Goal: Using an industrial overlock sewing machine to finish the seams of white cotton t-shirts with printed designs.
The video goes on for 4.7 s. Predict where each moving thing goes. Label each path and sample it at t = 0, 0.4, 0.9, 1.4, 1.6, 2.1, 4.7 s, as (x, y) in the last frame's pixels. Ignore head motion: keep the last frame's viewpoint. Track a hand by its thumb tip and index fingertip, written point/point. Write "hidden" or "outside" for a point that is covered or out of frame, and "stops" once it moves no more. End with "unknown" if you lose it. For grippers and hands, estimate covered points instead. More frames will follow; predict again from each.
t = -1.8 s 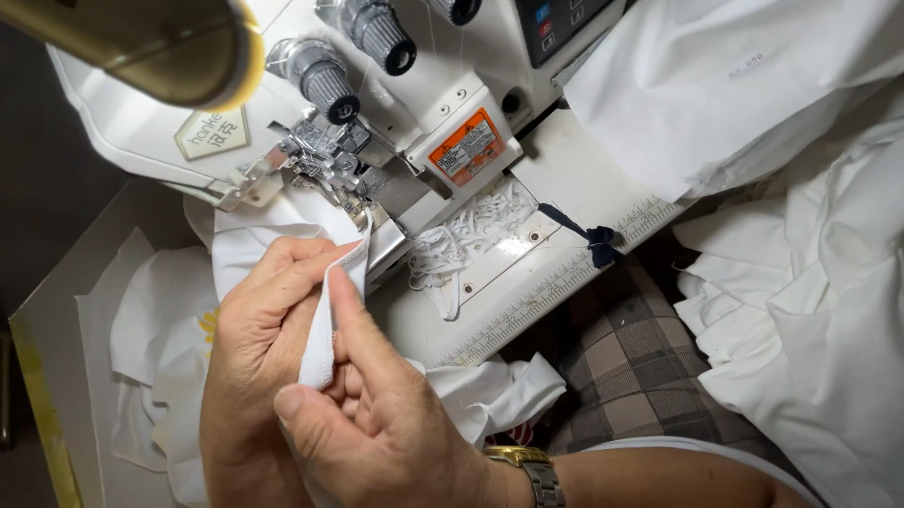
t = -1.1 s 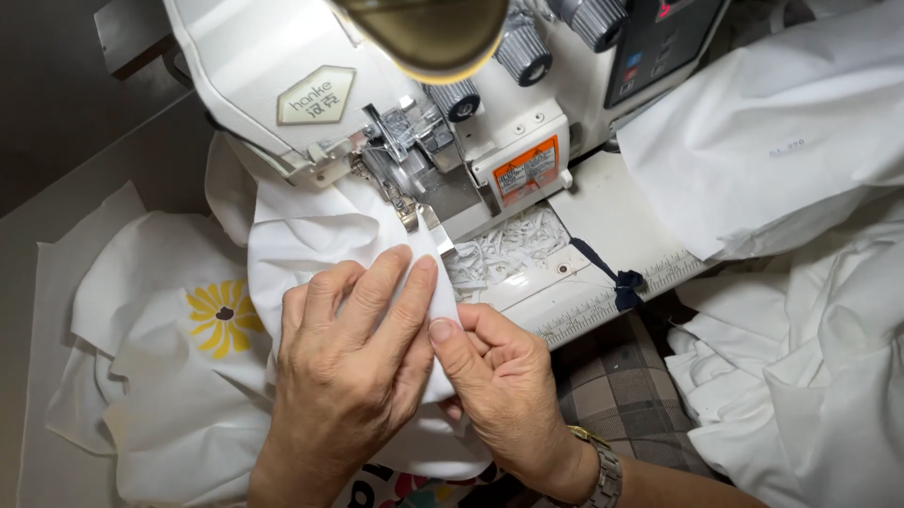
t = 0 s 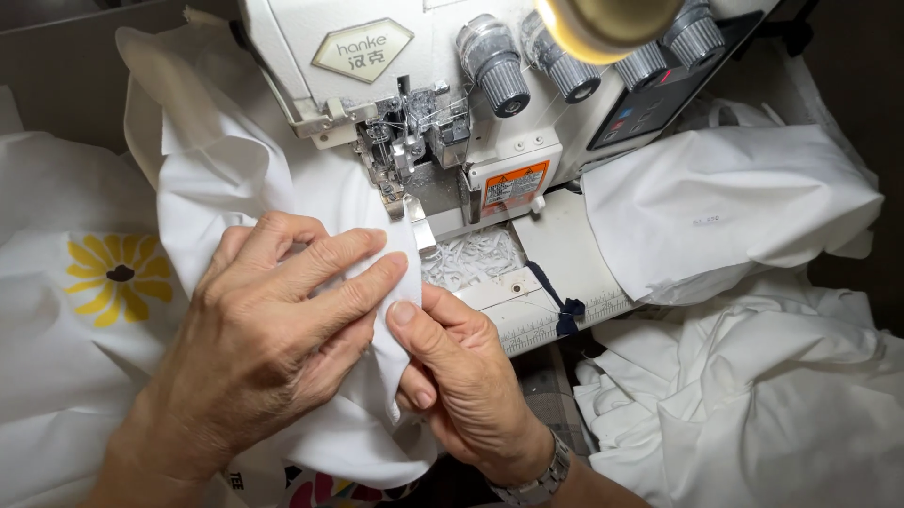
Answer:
white T-shirt with colorful flower print: (205, 268) (184, 286) (191, 308) (199, 312) (192, 313) (173, 319) (206, 289)
left hand: (377, 302)/(397, 264) (380, 302)/(380, 252) (384, 302)/(379, 268) (242, 340)/(166, 285) (168, 360)/(145, 367) (150, 362)/(45, 276) (328, 257)/(369, 236)
right hand: (398, 311)/(382, 289) (397, 303)/(410, 342) (393, 326)/(405, 319) (392, 318)/(414, 326) (405, 328)/(427, 328) (424, 316)/(418, 328) (288, 418)/(270, 293)

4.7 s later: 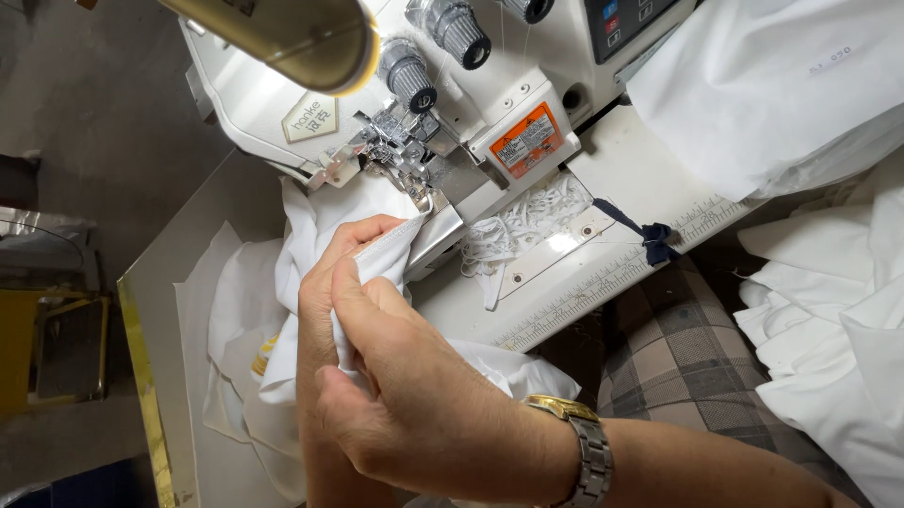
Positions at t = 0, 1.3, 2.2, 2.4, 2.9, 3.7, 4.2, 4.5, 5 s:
white T-shirt with colorful flower print: (304, 303) (290, 324) (342, 326) (338, 325) (315, 316) (308, 321) (302, 326) (296, 318) (307, 314)
left hand: (376, 263)/(409, 238) (393, 274)/(384, 242) (317, 366)/(300, 362) (253, 349)/(246, 329) (339, 323)/(333, 316) (387, 272)/(410, 239) (385, 272)/(417, 238) (380, 273)/(405, 233) (390, 269)/(419, 230)
right hand: (359, 366)/(339, 296) (431, 282)/(435, 279) (431, 300)/(439, 302) (440, 294)/(453, 299) (465, 300)/(464, 301) (442, 307)/(454, 295) (434, 303)/(455, 296) (435, 320)/(447, 317) (441, 297)/(435, 273)

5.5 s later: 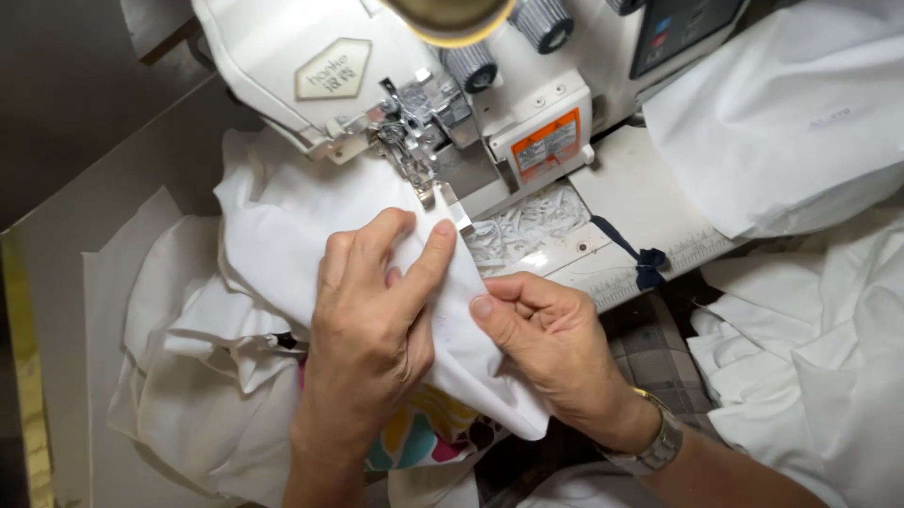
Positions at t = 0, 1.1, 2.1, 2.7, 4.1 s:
white T-shirt with colorful flower print: (299, 310) (287, 318) (302, 288) (313, 324) (272, 307)
left hand: (407, 282)/(448, 235) (430, 322)/(439, 230) (440, 282)/(441, 241) (457, 324)/(456, 302) (352, 269)/(400, 231)
right hand: (472, 315)/(458, 301) (477, 331)/(479, 330) (469, 316)/(470, 325) (476, 316)/(488, 336) (455, 267)/(482, 299)

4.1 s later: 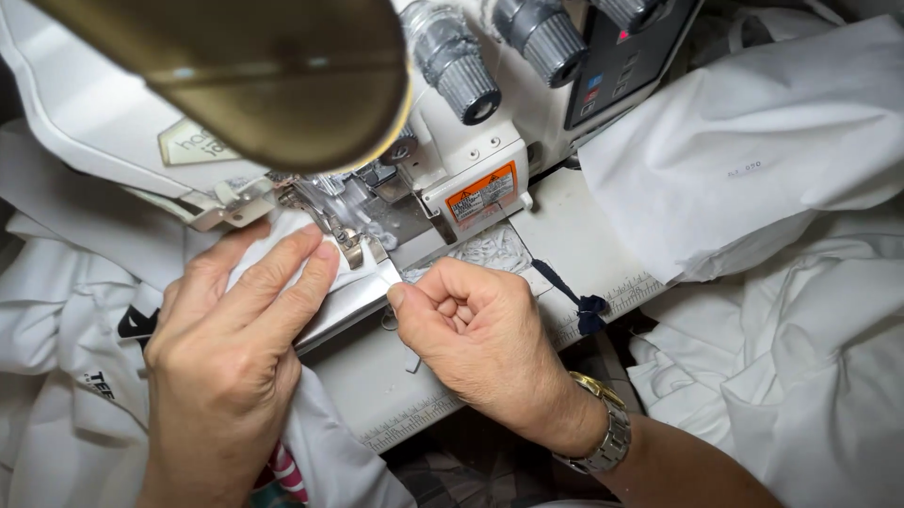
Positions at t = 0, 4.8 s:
left hand: (263, 292)/(329, 249) (135, 487)/outside

